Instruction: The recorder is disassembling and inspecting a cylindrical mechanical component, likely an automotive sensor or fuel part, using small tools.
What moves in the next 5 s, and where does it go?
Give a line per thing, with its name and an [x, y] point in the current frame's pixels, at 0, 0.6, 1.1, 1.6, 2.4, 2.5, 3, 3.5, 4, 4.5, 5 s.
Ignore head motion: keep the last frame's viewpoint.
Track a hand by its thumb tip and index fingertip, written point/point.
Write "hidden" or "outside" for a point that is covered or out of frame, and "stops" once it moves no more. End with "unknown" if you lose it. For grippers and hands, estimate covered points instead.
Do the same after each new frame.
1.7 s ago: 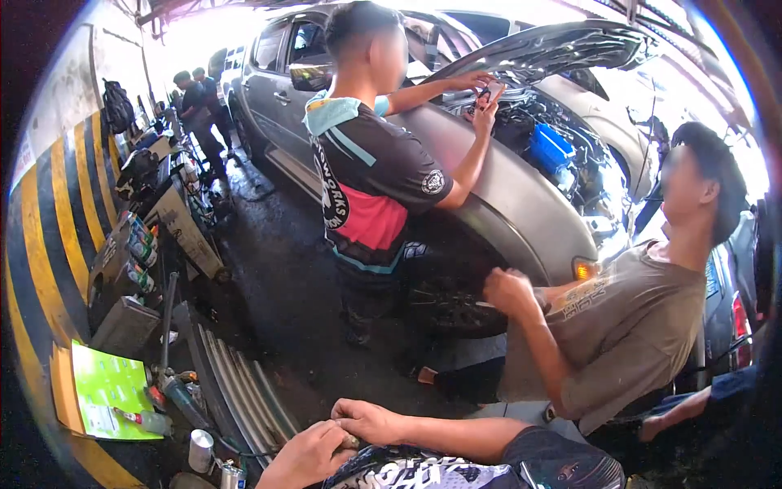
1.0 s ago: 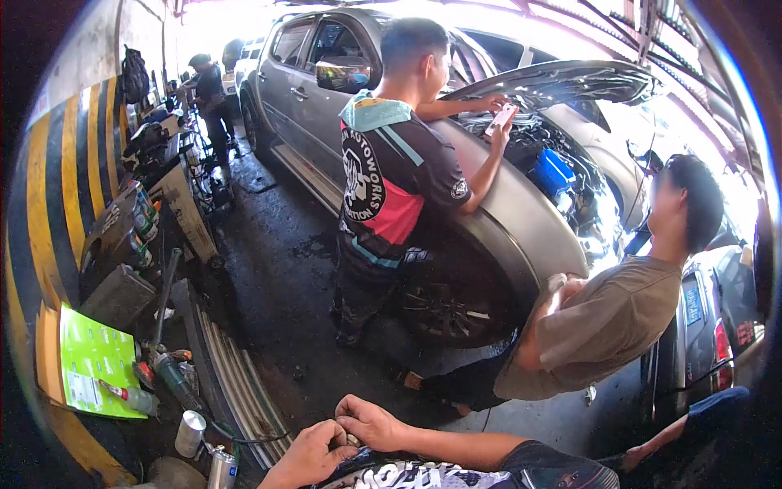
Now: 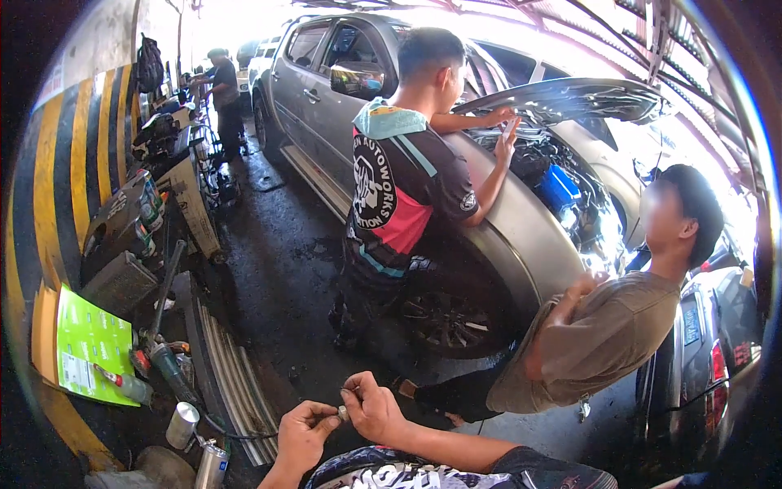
small brass pressure switch: [343, 413] [375, 376] [375, 356] [524, 187] [374, 364] [373, 369] [385, 374] [383, 374] [381, 368] [403, 358] [362, 374]
left hand: [343, 421]/[333, 416] [293, 420]/[288, 415] [186, 439]/[185, 439] [232, 428]/[227, 426] [326, 441]/[312, 440] [329, 441]/[314, 439] [311, 442]/[297, 432] [293, 441]/[288, 438] [262, 433]/[257, 429] [244, 420]/[246, 417] [258, 429]/[255, 425]
right hand: [345, 393]/[351, 384] [378, 352]/[382, 349] [385, 333]/[386, 333] [522, 175]/[520, 175] [374, 334]/[377, 335] [372, 341]/[374, 342] [384, 348]/[385, 349] [382, 348]/[382, 349] [383, 341]/[381, 342] [401, 332]/[401, 331] [355, 348]/[355, 346]

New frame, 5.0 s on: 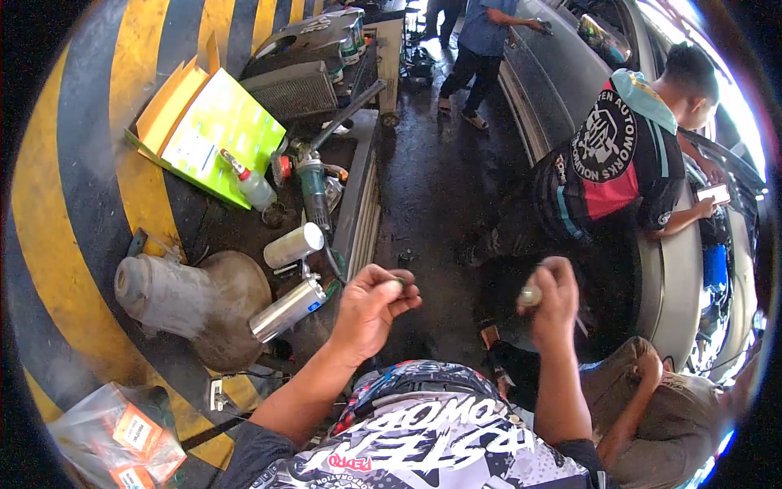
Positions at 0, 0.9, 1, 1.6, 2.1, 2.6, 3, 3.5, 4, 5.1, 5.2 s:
small brass pressure switch: [529, 296] [486, 280] [490, 280] [499, 291] [502, 304] [498, 296] [509, 291] [505, 294] [510, 303] [517, 291] [511, 294]
left hand: [397, 287]/[396, 281] [488, 298]/[489, 267] [491, 298]/[493, 266] [496, 301]/[506, 275] [498, 293]/[506, 288] [492, 278]/[501, 277] [486, 286]/[490, 278] [486, 295]/[496, 281] [495, 307]/[501, 298] [492, 302]/[491, 288] [491, 305]/[490, 288]
right hand: [542, 268]/[540, 266] [509, 285]/[506, 283] [505, 290]/[505, 285] [500, 297]/[510, 286] [507, 304]/[515, 298] [491, 312]/[502, 289] [508, 308]/[514, 279] [503, 309]/[511, 279] [517, 331]/[514, 311] [520, 306]/[526, 286] [520, 306]/[521, 286]

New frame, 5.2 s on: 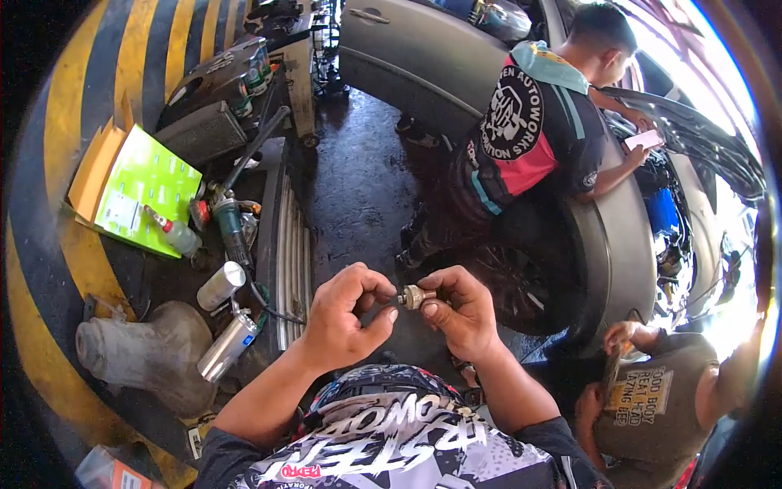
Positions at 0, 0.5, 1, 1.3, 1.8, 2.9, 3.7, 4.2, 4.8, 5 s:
small brass pressure switch: [413, 296] [398, 310] [403, 308] [403, 317] [408, 318] [346, 339] [347, 344] [351, 341] [356, 328] [357, 309]
left hand: [390, 311]/[384, 295] [382, 319]/[376, 305] [384, 317]/[379, 304] [390, 327]/[387, 313] [395, 329]/[391, 314] [332, 350]/[325, 344] [334, 351]/[328, 343] [337, 349]/[331, 344] [335, 323]/[339, 327] [275, 298]/[322, 300]
right hand: [423, 306]/[424, 285] [410, 311]/[406, 299] [416, 320]/[418, 298] [416, 320]/[410, 310] [412, 336]/[421, 319] [355, 350]/[361, 336] [359, 357]/[358, 343] [361, 355]/[359, 334] [363, 338]/[357, 317] [368, 312]/[360, 298]

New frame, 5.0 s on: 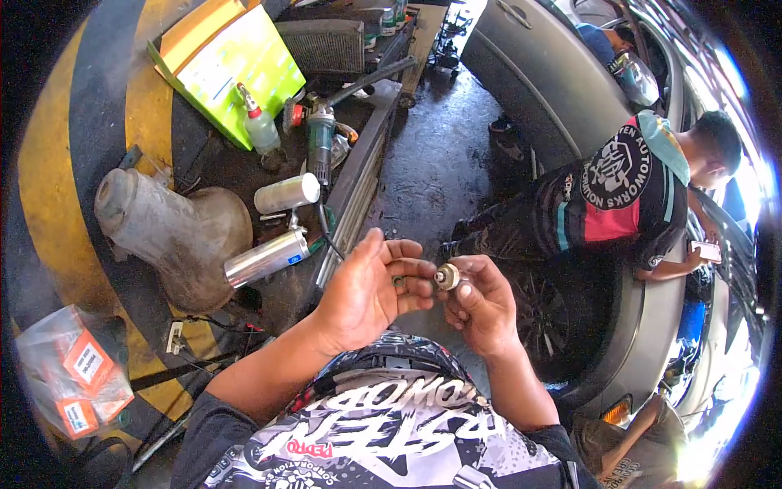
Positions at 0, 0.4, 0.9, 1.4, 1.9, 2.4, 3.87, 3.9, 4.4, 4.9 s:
small brass pressure switch: [447, 276] [444, 276] [458, 274] [423, 267] [429, 273] [415, 269] [559, 365] [557, 368] [569, 360] [565, 354]
shiny aluminium canister with blue label: [266, 259] [266, 259] [266, 259] [266, 259] [266, 259] [272, 251] [514, 337] [515, 337] [543, 334] [547, 322]
left hand: [371, 229]/[417, 252] [337, 226]/[417, 232] [361, 281]/[376, 273] [246, 240]/[250, 225] [265, 225]/[264, 224] [282, 262]/[273, 232] [501, 349]/[528, 315] [501, 348]/[529, 314] [523, 345]/[560, 325] [525, 333]/[566, 323]
right hand: [460, 284]/[452, 267] [460, 282]/[451, 264] [473, 275]/[465, 268] [439, 248]/[427, 258] [446, 255]/[432, 266] [429, 262]/[423, 262] [561, 375]/[565, 365] [559, 377]/[563, 367] [564, 375]/[577, 366] [559, 364]/[570, 359]

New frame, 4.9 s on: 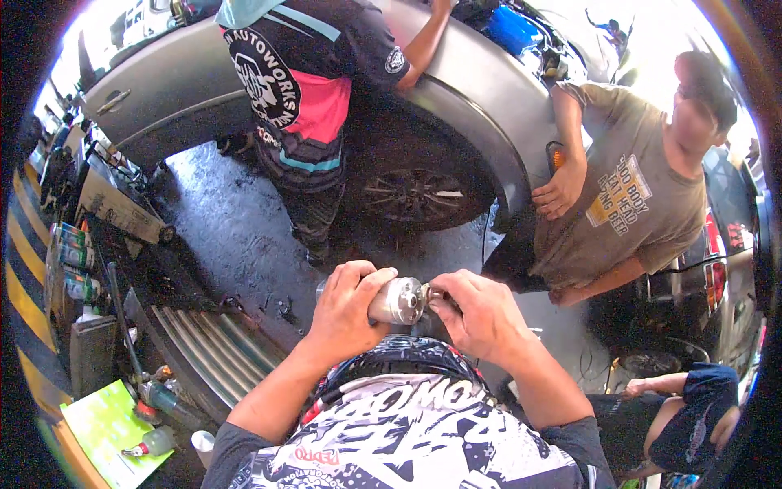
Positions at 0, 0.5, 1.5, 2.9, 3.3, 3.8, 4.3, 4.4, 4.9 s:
small brass pressure switch: [430, 295] [457, 297] [452, 279] [454, 293] [460, 288] [472, 279] [476, 267] [477, 262] [420, 254]
shiny aluminium canister with blue label: [379, 301] [409, 306] [409, 301] [412, 314] [418, 314] [425, 319] [430, 315] [432, 314] [413, 296]
left hand: [386, 317]/[393, 273] [411, 320]/[420, 276] [416, 322]/[413, 274] [424, 335]/[419, 283] [433, 341]/[424, 290] [444, 340]/[444, 285] [448, 328]/[441, 275] [451, 326]/[443, 272] [435, 297]/[407, 261]
right hand: [439, 308]/[441, 290] [465, 306]/[468, 282] [510, 253]/[480, 244] [469, 292]/[465, 271] [459, 284]/[465, 277] [485, 269]/[453, 266] [480, 267]/[447, 260] [496, 267]/[445, 252] [424, 247]/[401, 253]

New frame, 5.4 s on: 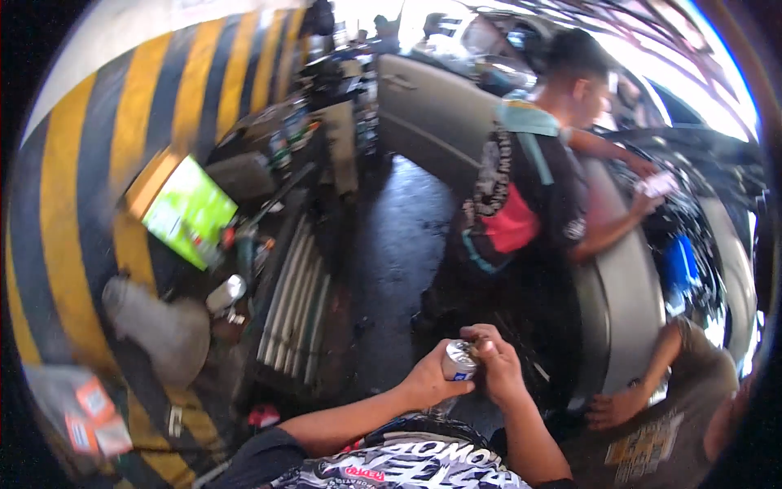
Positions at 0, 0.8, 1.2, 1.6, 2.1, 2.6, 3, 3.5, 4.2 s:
small brass pressure switch: [477, 348] [330, 314] [221, 338] [196, 363] [183, 354] [173, 359] [185, 326] [299, 244] [383, 168]
shiny aluminium canister with blue label: [457, 369] [337, 340] [229, 358] [213, 376] [201, 365] [198, 371] [208, 343] [312, 259] [381, 181]
left hand: [470, 382]/[458, 347] [353, 342]/[334, 313] [238, 352]/[226, 337] [208, 365]/[197, 364] [193, 356]/[188, 352] [184, 363]/[178, 357] [195, 332]/[190, 325] [315, 248]/[296, 243] [391, 174]/[379, 169]
right hand: [484, 339]/[463, 337] [328, 303]/[335, 309] [271, 329]/[261, 326] [237, 328]/[234, 324] [228, 332]/[223, 329] [232, 328]/[217, 318] [343, 338]/[342, 330] [410, 330]/[413, 325] [411, 236]/[413, 233]

